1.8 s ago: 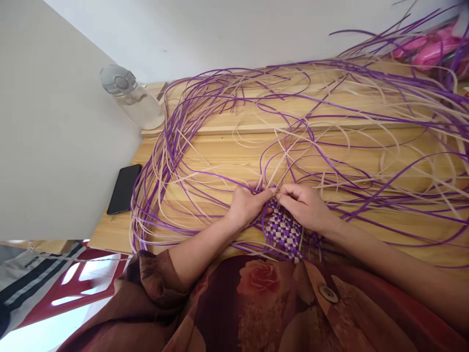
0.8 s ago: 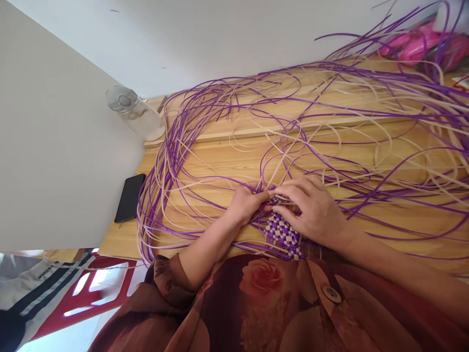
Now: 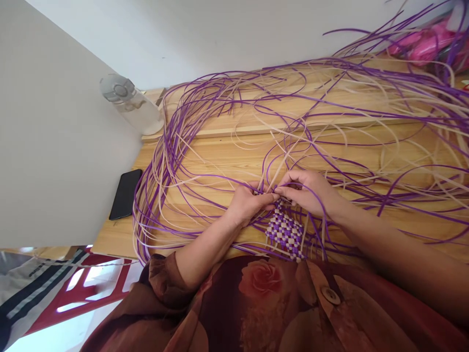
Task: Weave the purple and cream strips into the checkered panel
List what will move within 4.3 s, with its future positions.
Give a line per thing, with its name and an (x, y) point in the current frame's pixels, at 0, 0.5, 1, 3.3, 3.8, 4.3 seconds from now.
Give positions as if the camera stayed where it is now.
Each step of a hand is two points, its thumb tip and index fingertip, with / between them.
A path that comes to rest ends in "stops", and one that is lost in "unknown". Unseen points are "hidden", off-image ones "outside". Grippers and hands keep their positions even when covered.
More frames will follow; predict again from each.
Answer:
right hand: (279, 187)/(281, 190) (296, 203)/(293, 204) (280, 195)/(281, 198) (265, 189)/(266, 190) unknown

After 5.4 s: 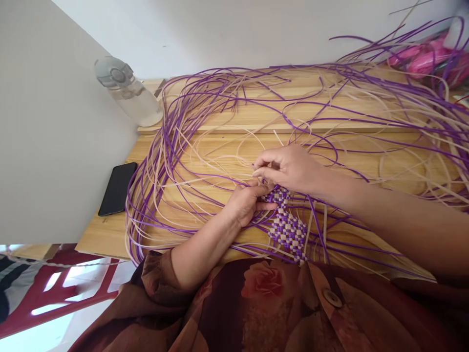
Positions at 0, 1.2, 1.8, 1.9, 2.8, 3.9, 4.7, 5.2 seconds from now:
left hand: (276, 186)/(274, 185) (288, 191)/(280, 193) (279, 188)/(278, 189) (278, 188)/(277, 190) (278, 189)/(272, 197) (282, 189)/(276, 197) (286, 194)/(277, 197) (281, 183)/(277, 192)
right hand: (257, 173)/(257, 176) (282, 193)/(293, 197) (283, 185)/(283, 188) (285, 184)/(282, 187) (277, 216)/(283, 217) (278, 212)/(280, 216) (292, 171)/(297, 173) (296, 196)/(301, 195)

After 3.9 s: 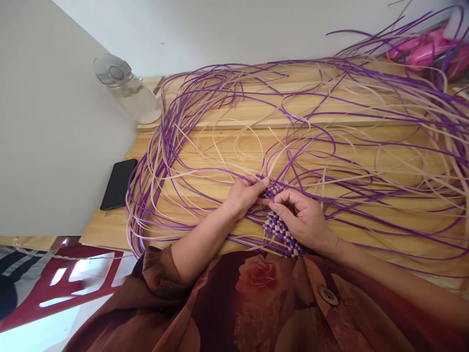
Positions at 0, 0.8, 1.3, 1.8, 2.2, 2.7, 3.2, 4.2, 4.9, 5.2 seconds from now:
left hand: (277, 182)/(272, 191) (281, 187)/(274, 190) (277, 176)/(273, 185) (282, 191)/(275, 185) (280, 190)/(274, 184) (275, 184)/(273, 183) (282, 189)/(276, 183) stops
right hand: (274, 205)/(276, 209) (288, 164)/(293, 166) (292, 189)/(298, 188) unknown

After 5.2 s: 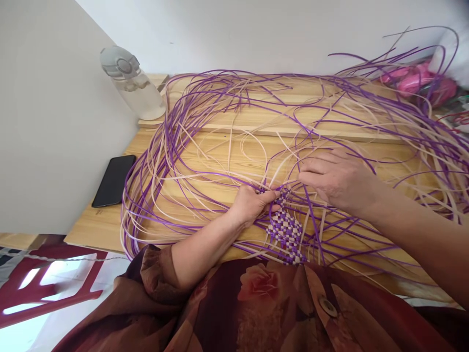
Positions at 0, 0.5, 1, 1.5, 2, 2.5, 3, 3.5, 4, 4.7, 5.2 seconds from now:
right hand: (309, 183)/(294, 190) (285, 181)/(276, 183) (302, 192)/(294, 193) (284, 190)/(279, 189) (287, 185)/(283, 186) (284, 192)/(287, 198) (291, 200)/(296, 208) (282, 212)/(278, 214) (284, 188)/(286, 193) (301, 207)/(300, 212) (293, 191)/(292, 191)

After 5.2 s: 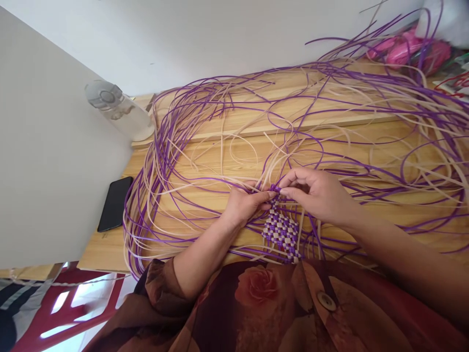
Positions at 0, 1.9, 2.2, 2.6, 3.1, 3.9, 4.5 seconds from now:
left hand: (281, 193)/(271, 193) (278, 193)/(273, 189) (279, 192)/(272, 184) (274, 186)/(267, 181) (273, 184)/(270, 185) (274, 181)/(268, 187) (272, 184)/(265, 189)
right hand: (282, 191)/(282, 190) (256, 153)/(262, 158) (267, 182)/(265, 193) (257, 181)/(258, 187) (271, 195)/(280, 196) (271, 190)/(275, 193) (272, 204)/(278, 217)

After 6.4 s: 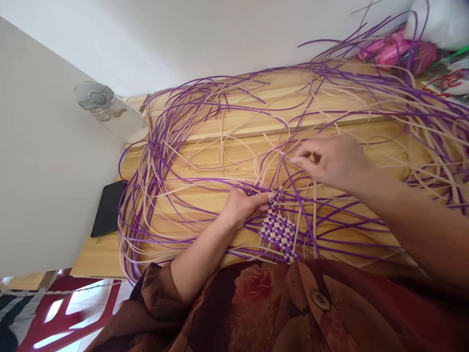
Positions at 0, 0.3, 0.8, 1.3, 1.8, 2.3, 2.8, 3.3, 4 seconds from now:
left hand: (280, 195)/(271, 194) (276, 199)/(272, 194) (278, 200)/(275, 190) (280, 193)/(278, 185) (279, 186)/(271, 183) (275, 185)/(268, 183) (276, 186)/(271, 186) (275, 185)/(271, 187) (283, 193)/(275, 189)
right hand: (294, 161)/(296, 164) (277, 186)/(272, 185) (274, 181)/(273, 179) (265, 173)/(270, 179) (282, 170)/(296, 178) (280, 173)/(272, 176) (286, 193)/(290, 200) (288, 171)/(285, 175) (278, 203)/(270, 185)

